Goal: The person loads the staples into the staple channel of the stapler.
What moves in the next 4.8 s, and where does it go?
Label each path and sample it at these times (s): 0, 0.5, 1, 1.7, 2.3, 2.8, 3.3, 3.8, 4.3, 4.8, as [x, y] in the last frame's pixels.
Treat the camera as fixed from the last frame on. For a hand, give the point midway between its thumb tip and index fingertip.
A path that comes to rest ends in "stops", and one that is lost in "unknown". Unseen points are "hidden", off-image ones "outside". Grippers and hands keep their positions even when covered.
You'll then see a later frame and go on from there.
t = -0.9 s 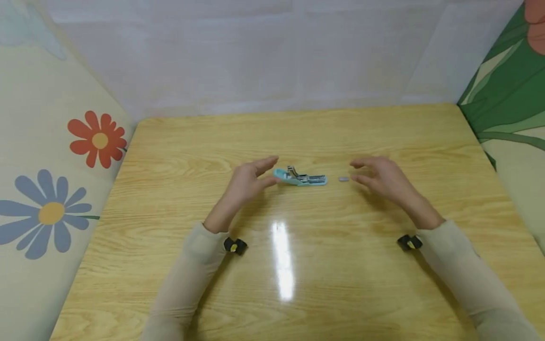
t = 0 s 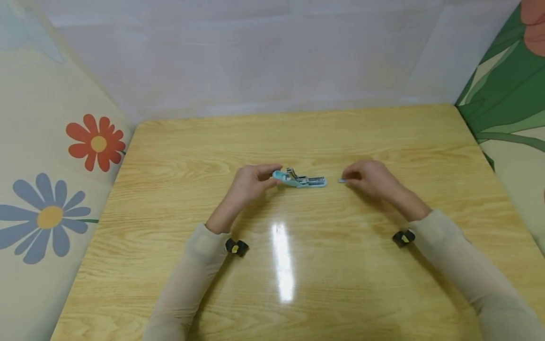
small silver strip of staples: [342, 180] [341, 181] [343, 178] [338, 170] [329, 169] [322, 168] [316, 174] [314, 177] stops
right hand: [326, 179] [324, 180] [327, 177] [321, 170] [310, 169] [304, 169] [296, 175] [297, 178] stops

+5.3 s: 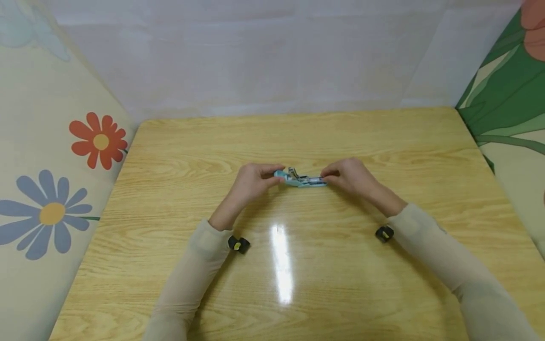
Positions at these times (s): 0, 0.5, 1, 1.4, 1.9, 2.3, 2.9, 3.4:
light blue stapler: [300, 180] [300, 180] [306, 178] [312, 177] [314, 177] stops
left hand: [268, 174] [269, 175] [280, 168] [292, 169] [298, 171] [304, 175] stops

